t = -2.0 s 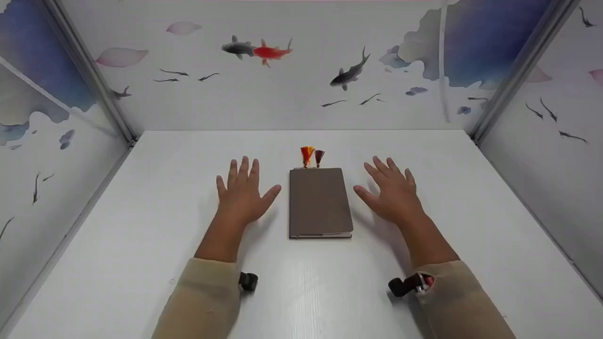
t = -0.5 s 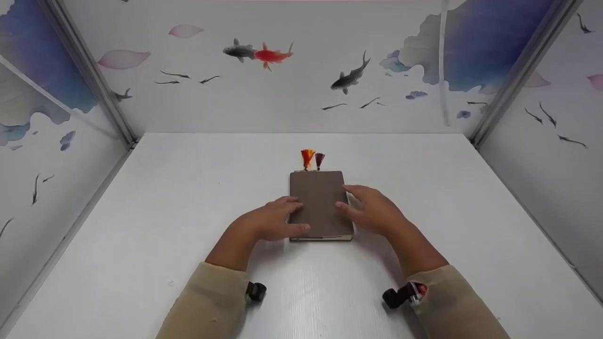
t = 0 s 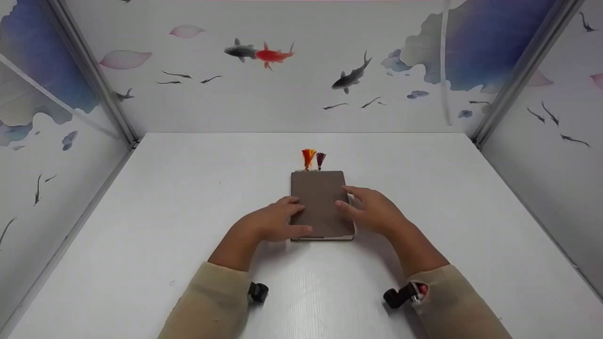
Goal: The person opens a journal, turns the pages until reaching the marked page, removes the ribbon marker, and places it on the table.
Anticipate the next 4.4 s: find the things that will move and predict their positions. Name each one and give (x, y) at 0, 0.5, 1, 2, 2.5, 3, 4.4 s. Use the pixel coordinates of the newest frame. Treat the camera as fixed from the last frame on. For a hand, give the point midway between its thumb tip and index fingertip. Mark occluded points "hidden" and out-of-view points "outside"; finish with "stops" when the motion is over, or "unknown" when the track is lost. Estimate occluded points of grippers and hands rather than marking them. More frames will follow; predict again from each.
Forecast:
brown hardcover journal: (321, 205) (321, 202) (320, 202) (321, 203) (318, 203) (311, 204) (295, 203)
left hand: (313, 218) (315, 215) (324, 200) (320, 188) (308, 183) (295, 184) (285, 208)
right hand: (343, 196) (344, 186) (342, 180) (333, 193) (332, 206) (332, 213) unknown

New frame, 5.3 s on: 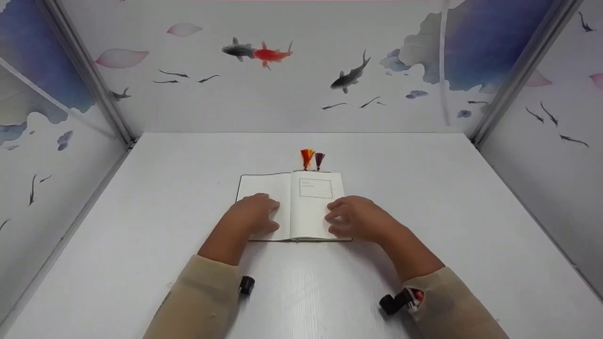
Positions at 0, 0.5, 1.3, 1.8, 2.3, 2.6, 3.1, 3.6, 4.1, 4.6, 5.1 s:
left hand: (282, 216) (282, 215) (285, 216) (289, 215) (292, 216) (297, 222) (297, 214) (298, 200) (295, 190) (295, 193) (291, 200)
right hand: (334, 226) (335, 231) (339, 220) (338, 219) (332, 204) (326, 201) (325, 199) (327, 195) (329, 201) (332, 212) (335, 216)

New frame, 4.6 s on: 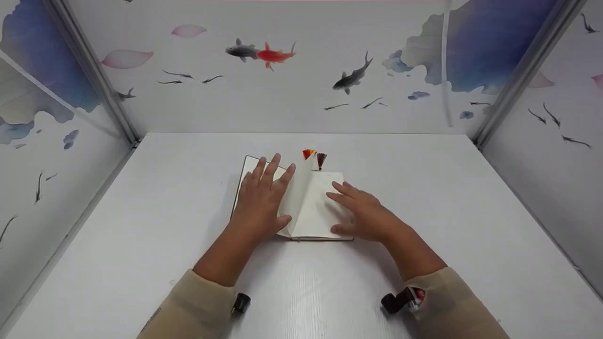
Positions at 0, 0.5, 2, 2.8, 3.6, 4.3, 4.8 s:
left hand: (297, 192) (292, 199) (290, 216) (290, 219) stops
right hand: (333, 212) (336, 216) (338, 229) (339, 232) (339, 231) (339, 223) (341, 223)

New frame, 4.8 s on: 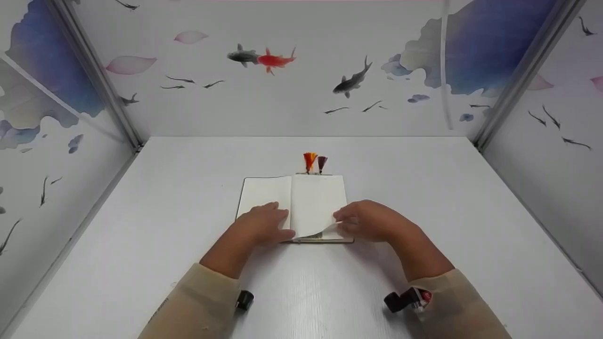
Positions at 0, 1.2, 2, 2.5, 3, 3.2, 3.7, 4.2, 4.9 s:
left hand: (295, 223) (296, 224) (299, 228) (300, 221) (299, 209) (298, 204) (297, 198) (295, 187) (290, 188)
right hand: (342, 225) (339, 217) (329, 211) (328, 204) (329, 200) (332, 199) (336, 211) (336, 217) (337, 218)

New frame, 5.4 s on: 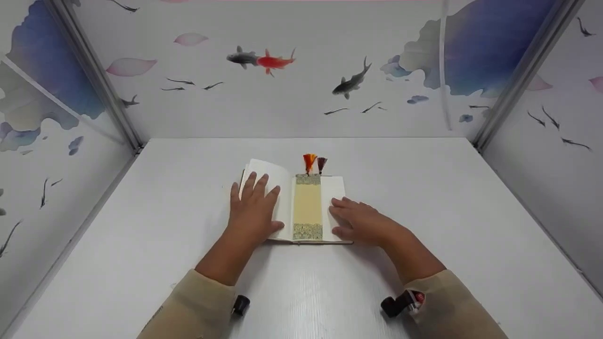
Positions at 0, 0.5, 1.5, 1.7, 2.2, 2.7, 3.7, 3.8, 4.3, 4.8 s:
yellow patterned bookmark with tassel: (308, 206) (308, 206) (308, 206) (308, 206) (295, 205) (306, 205) (330, 208) stops
left hand: (286, 206) (288, 219) stops

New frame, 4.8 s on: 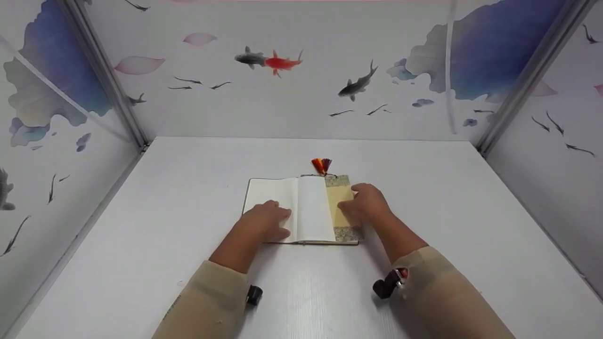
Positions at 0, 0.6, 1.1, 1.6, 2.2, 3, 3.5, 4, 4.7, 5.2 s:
yellow patterned bookmark with tassel: (341, 207) (346, 206) (354, 201) (370, 202) stops
right hand: (351, 198) (359, 194) (368, 190) (384, 190) (386, 194) (377, 192) (362, 195) (349, 197) (341, 216) (341, 225)

